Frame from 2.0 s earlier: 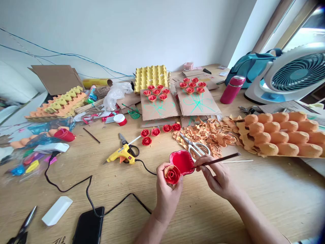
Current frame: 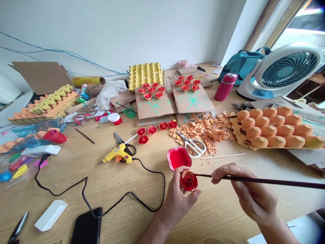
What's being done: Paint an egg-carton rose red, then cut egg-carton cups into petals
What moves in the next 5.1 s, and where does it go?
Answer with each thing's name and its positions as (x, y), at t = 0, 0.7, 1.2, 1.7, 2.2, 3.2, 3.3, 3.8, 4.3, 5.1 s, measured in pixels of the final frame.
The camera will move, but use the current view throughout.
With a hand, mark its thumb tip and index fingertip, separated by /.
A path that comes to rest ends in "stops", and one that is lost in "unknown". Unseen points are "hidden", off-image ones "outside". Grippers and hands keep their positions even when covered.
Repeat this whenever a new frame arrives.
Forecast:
red egg-carton rose: (188, 181) (196, 188) (201, 190) (205, 182) stops
long dark paintbrush: (258, 180) (269, 204) (261, 186) (246, 158) (263, 166) (263, 173) (270, 171) (246, 161) (251, 161) (259, 166)
left hand: (200, 191)/(189, 172) (205, 197)/(198, 180) (209, 198)/(204, 182) (211, 190)/(208, 175) (211, 188)/(207, 174) (210, 186)/(206, 175) (209, 186)/(206, 175) (210, 185)/(205, 174) (211, 186)/(207, 174) (211, 188)/(207, 175)
right hand: (232, 182)/(222, 170) (227, 195)/(217, 190) (231, 190)/(218, 184) (232, 169)/(223, 167) (235, 176)/(227, 175) (232, 179)/(225, 175) (235, 177)/(228, 174) (231, 170)/(223, 168) (235, 169)/(227, 166) (237, 174)/(228, 172)

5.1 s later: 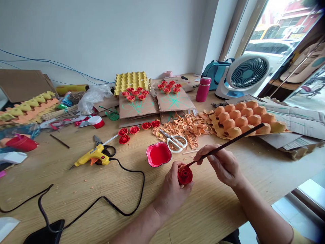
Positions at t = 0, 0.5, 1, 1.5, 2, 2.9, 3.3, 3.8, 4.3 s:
long dark paintbrush: (224, 145) (226, 144) (228, 146) (234, 147) (202, 144) (195, 141) (197, 141) (194, 141) (195, 142)
right hand: (208, 158)/(199, 156) (211, 157)/(203, 155) (211, 159)/(203, 158) (212, 159)/(203, 156) (186, 151)/(178, 149) (182, 148)/(176, 147) (183, 150)/(176, 148) (181, 151)/(173, 149) (181, 151)/(173, 147)

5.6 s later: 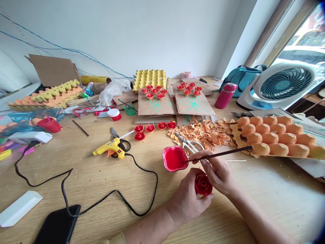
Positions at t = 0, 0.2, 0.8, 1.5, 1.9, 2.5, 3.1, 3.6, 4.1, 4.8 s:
long dark paintbrush: (218, 155) (216, 152) (235, 148) (258, 152) (270, 157) (259, 160) (266, 162) (260, 164) (261, 167) (262, 170)
left hand: (211, 197)/(207, 178) (210, 196)/(205, 178) (210, 196)/(204, 176) (212, 196)/(202, 175) (212, 195)/(201, 175) (211, 194)/(200, 175) (210, 192)/(201, 174) (208, 192)/(200, 174) stops
right hand: (201, 160)/(192, 158) (202, 159)/(193, 157) (214, 156)/(207, 151) (237, 168)/(228, 161) (236, 172)/(229, 164) (229, 173)/(220, 165) (229, 175)/(222, 170) (228, 177)/(220, 171) (227, 179)/(222, 176) (224, 180)/(222, 179)

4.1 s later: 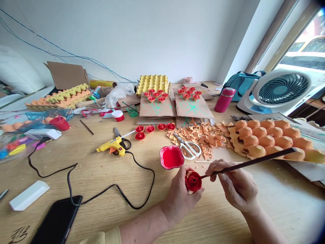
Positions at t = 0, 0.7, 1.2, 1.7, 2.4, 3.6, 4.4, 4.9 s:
red egg-carton rose: (193, 181) (193, 181) (192, 181) (192, 182) (192, 182) (192, 192) (190, 188) (189, 188)
long dark paintbrush: (247, 163) (249, 166) (253, 165) (258, 172) (273, 160) (205, 146) (207, 145) (233, 158)
left hand: (203, 190)/(194, 173) (202, 190)/(193, 174) (202, 190)/(193, 174) (202, 190)/(193, 174) (203, 192)/(194, 174) (205, 216)/(197, 186) (201, 209)/(194, 184) (197, 205)/(193, 182)
right hand: (217, 175)/(212, 171) (215, 177)/(212, 174) (216, 176)/(214, 173) (220, 178)/(221, 174) (231, 165)/(229, 162) (192, 157)/(189, 156) (194, 157)/(191, 157) (220, 168)/(211, 166)

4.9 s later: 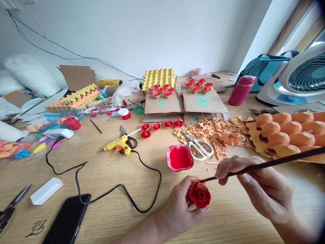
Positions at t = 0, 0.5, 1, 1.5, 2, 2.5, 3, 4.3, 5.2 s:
red egg-carton rose: (200, 195) (198, 194) (197, 194) (197, 192) (197, 193) (197, 194) (196, 193) (193, 190) (192, 188)
long dark paintbrush: (262, 166) (260, 178) (256, 188) (258, 191) (255, 187) (248, 160) (228, 158) (251, 186) (255, 181)
left hand: (210, 215)/(204, 188) (205, 211)/(205, 189) (202, 208)/(203, 188) (204, 207)/(202, 187) (203, 207)/(201, 187) (202, 209)/(202, 187) (203, 210)/(200, 186) (204, 204)/(198, 185) (203, 201)/(196, 186)
right hand: (241, 177)/(229, 175) (229, 189)/(216, 189) (229, 194)/(217, 192) (225, 195)/(214, 194) (225, 191)/(214, 191) (212, 167)/(204, 162) (205, 166)/(199, 163) (229, 189)/(217, 188) (230, 185)/(218, 186)

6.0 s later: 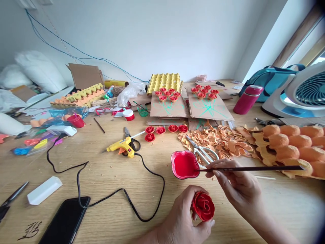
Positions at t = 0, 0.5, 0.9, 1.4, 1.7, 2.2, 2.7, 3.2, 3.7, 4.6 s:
red egg-carton rose: (203, 206) (201, 203) (201, 203) (201, 202) (202, 202) (201, 201) (198, 197) (198, 198) (201, 202) (199, 199)
long dark paintbrush: (249, 169) (250, 175) (260, 172) (264, 170) (264, 171) (268, 170) (268, 174) (266, 164) (240, 169) (266, 164)
left hand: (212, 226)/(208, 198) (208, 219)/(207, 195) (206, 216)/(206, 195) (208, 217)/(205, 194) (208, 218)/(206, 199) (207, 217)/(206, 195) (207, 214)/(202, 191) (208, 218)/(203, 193) (209, 223)/(205, 193) (208, 215)/(203, 192)
right hand: (215, 175)/(212, 171) (214, 178)/(212, 180) (236, 180)/(227, 178) (240, 178)/(234, 177) (239, 179)/(233, 178) (242, 180)/(235, 179) (247, 180)/(241, 180) (238, 169)/(231, 167) (215, 176)/(210, 177) (243, 174)/(236, 172)

